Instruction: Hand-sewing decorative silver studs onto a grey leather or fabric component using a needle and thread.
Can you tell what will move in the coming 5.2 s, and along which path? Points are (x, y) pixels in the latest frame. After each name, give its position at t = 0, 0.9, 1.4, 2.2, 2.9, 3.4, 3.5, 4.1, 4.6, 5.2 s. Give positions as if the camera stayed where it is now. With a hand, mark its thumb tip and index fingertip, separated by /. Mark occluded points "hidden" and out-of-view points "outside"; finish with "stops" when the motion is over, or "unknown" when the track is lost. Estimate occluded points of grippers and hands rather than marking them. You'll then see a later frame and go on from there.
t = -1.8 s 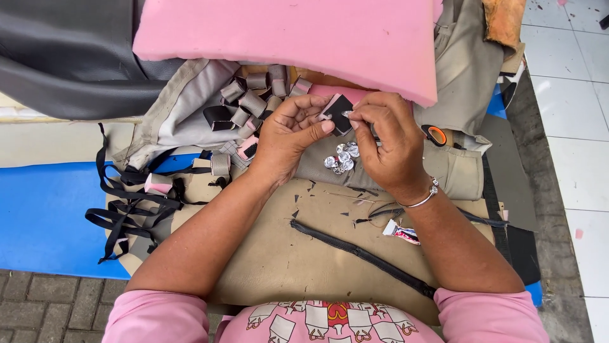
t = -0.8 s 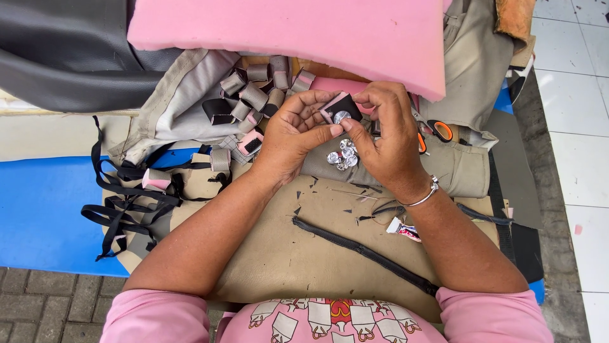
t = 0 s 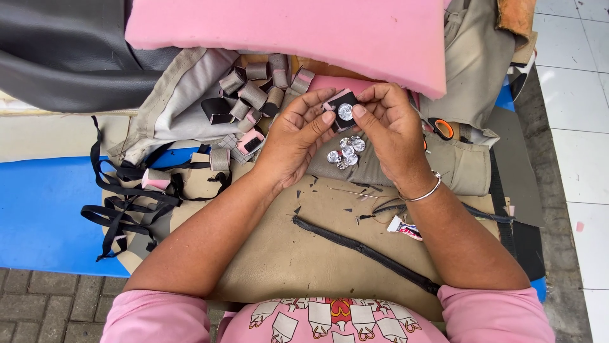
black and pink leather loop: (342, 108) (337, 109) (334, 117) (316, 112) (325, 109) (328, 109) (326, 106) (324, 114) (328, 116) (330, 120)
round silver stud: (345, 111) (342, 115) (335, 121) (320, 104) (337, 109) (340, 108) (336, 107) (323, 105) (324, 110) (323, 113)
sewing needle with orange thread: (348, 191) (348, 191) (348, 191) (365, 147) (382, 104) (367, 105) (365, 105) (348, 126) (343, 125) (341, 129)
left hand: (335, 114)/(332, 90) (342, 123)/(332, 88) (333, 123)/(329, 99) (298, 103)/(318, 90) (328, 112)/(323, 83) (335, 129)/(330, 91) (332, 124)/(327, 85) (314, 105)/(321, 90) (318, 105)/(329, 91) (322, 110)/(335, 103)
right hand: (357, 105)/(362, 97) (349, 112)/(358, 98) (388, 103)/(395, 79) (375, 200)/(356, 194) (388, 124)/(386, 118) (365, 121)/(364, 117) (364, 122)/(363, 116) (368, 132)/(360, 128) (361, 139)/(357, 136) (364, 147)/(358, 142)

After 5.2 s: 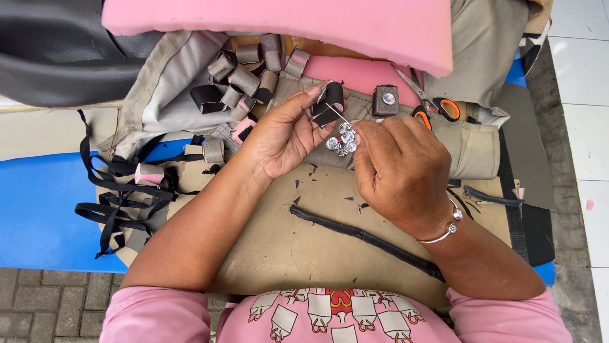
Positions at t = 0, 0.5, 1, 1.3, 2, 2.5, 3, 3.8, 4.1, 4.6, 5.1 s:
black and pink leather loop: (327, 103) (333, 105) (333, 104) (335, 105) (323, 91) (338, 105) (336, 104) (324, 100) (326, 100) (329, 100) (334, 102)
round silver stud: (320, 96) (326, 99) (325, 98) (326, 99) (323, 90) (345, 105) (341, 108) (319, 97) (322, 98) (326, 101) (335, 107)
sewing needle with orange thread: (338, 113) (341, 113) (341, 113) (342, 112) (356, 96) (345, 99) (345, 93) (341, 110) (341, 111) (344, 111) (334, 100)
left hand: (319, 92)/(332, 84) (320, 97)/(333, 86) (320, 95)/(332, 84) (321, 97)/(334, 88) (318, 92)/(315, 72) (338, 106)/(338, 81) (346, 116)/(339, 83) (313, 98)/(330, 76) (317, 99)/(333, 75) (325, 105)/(332, 74) (338, 110)/(327, 69)
right hand: (364, 132)/(357, 127) (361, 130)/(356, 124) (356, 130)/(354, 122) (353, 132)/(354, 123) (373, 111)/(368, 103) (350, 107)/(352, 101) (350, 110)/(352, 112) (365, 123)/(359, 117) (362, 124)/(357, 116) (363, 126)/(358, 118) (350, 119)/(357, 112)

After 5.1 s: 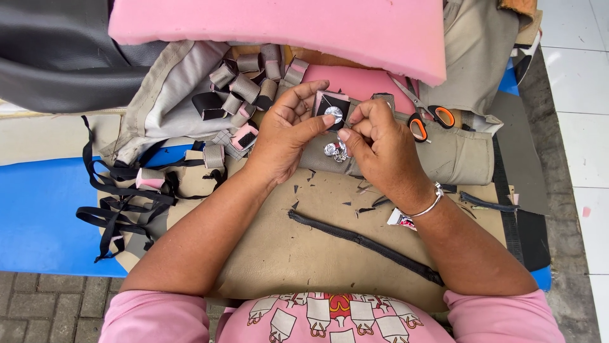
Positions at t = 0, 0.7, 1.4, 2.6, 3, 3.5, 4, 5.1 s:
black and pink leather loop: (332, 110) (335, 115) (344, 139) (310, 89) (319, 100) (322, 104) (324, 105) (312, 93)
round silver stud: (333, 114) (339, 122) (348, 147) (303, 82) (314, 93) (317, 96) stops
sewing needle with orange thread: (332, 108) (331, 102) (368, 100) (335, 108) (322, 109) (326, 110) (327, 110) (318, 97)
left hand: (335, 117)/(325, 79) (340, 127)/(333, 94) (350, 148)/(351, 118) (296, 86)/(306, 83) (306, 95)/(318, 94) (310, 98)/(320, 96) (314, 100)/(324, 99) (314, 98)/(296, 72)
right hand: (347, 127)/(355, 119) (347, 130)/(353, 125) (367, 100)/(369, 101) (359, 116)/(340, 106) (351, 116)/(339, 113) (351, 120)/(339, 116) (350, 118)/(341, 119) (332, 115)/(332, 108)

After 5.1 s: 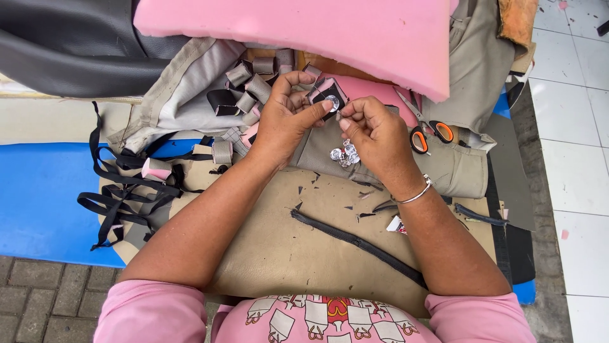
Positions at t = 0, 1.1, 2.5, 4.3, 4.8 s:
black and pink leather loop: (327, 97) (330, 101) (345, 130) (301, 99) (302, 99)
round silver stud: (331, 103) (335, 107) (348, 133) (304, 99) (305, 99)
sewing needle with orange thread: (333, 102) (333, 101) (371, 95) hidden hidden
left hand: (330, 102)/(314, 77) (336, 109)/(320, 89) (350, 138)/(341, 117) (307, 100)/(292, 86) (309, 100)/(293, 87)
right hand: (345, 120)/(345, 113) (338, 122)/(344, 119) (356, 112)/(360, 111) unknown

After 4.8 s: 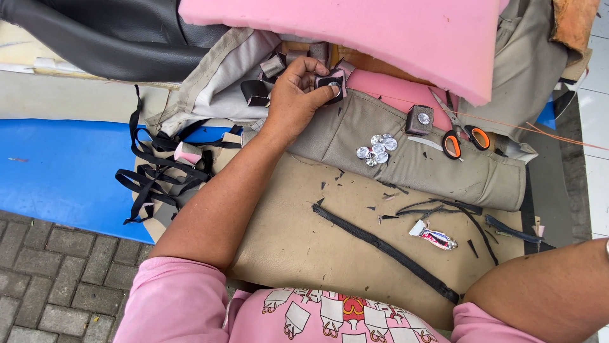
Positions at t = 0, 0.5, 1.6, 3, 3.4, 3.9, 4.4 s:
black and pink leather loop: (330, 88) (341, 82) (363, 108) (370, 113) (370, 110) stops
round silver stud: (333, 89) (344, 81) (361, 102) (373, 111) (375, 114) (371, 108) (369, 106)
sewing needle with orange thread: hidden (437, 125) (376, 117) (376, 114) (372, 107) stops
left hand: (338, 89)/(323, 75) (345, 81)/(332, 70) (362, 98)/(362, 99) (374, 109)/(366, 103) (379, 115)/(367, 98) (373, 106)/(358, 95) (370, 105)/(355, 94)

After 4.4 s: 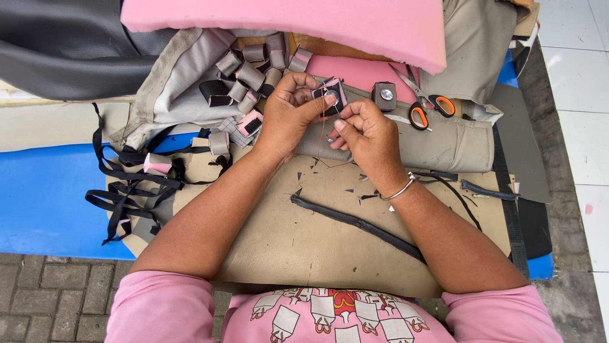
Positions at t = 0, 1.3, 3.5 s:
black and pink leather loop: (330, 97) (341, 121) (301, 94)
round silver stud: (331, 97) (344, 123) (304, 92)
sewing needle with orange thread: (333, 102) (346, 98) hidden
left hand: (331, 96)/(315, 86) (346, 126)/(339, 106) (306, 91)/(296, 80)
right hand: (340, 121)/(342, 117) (356, 104)/(359, 95) unknown

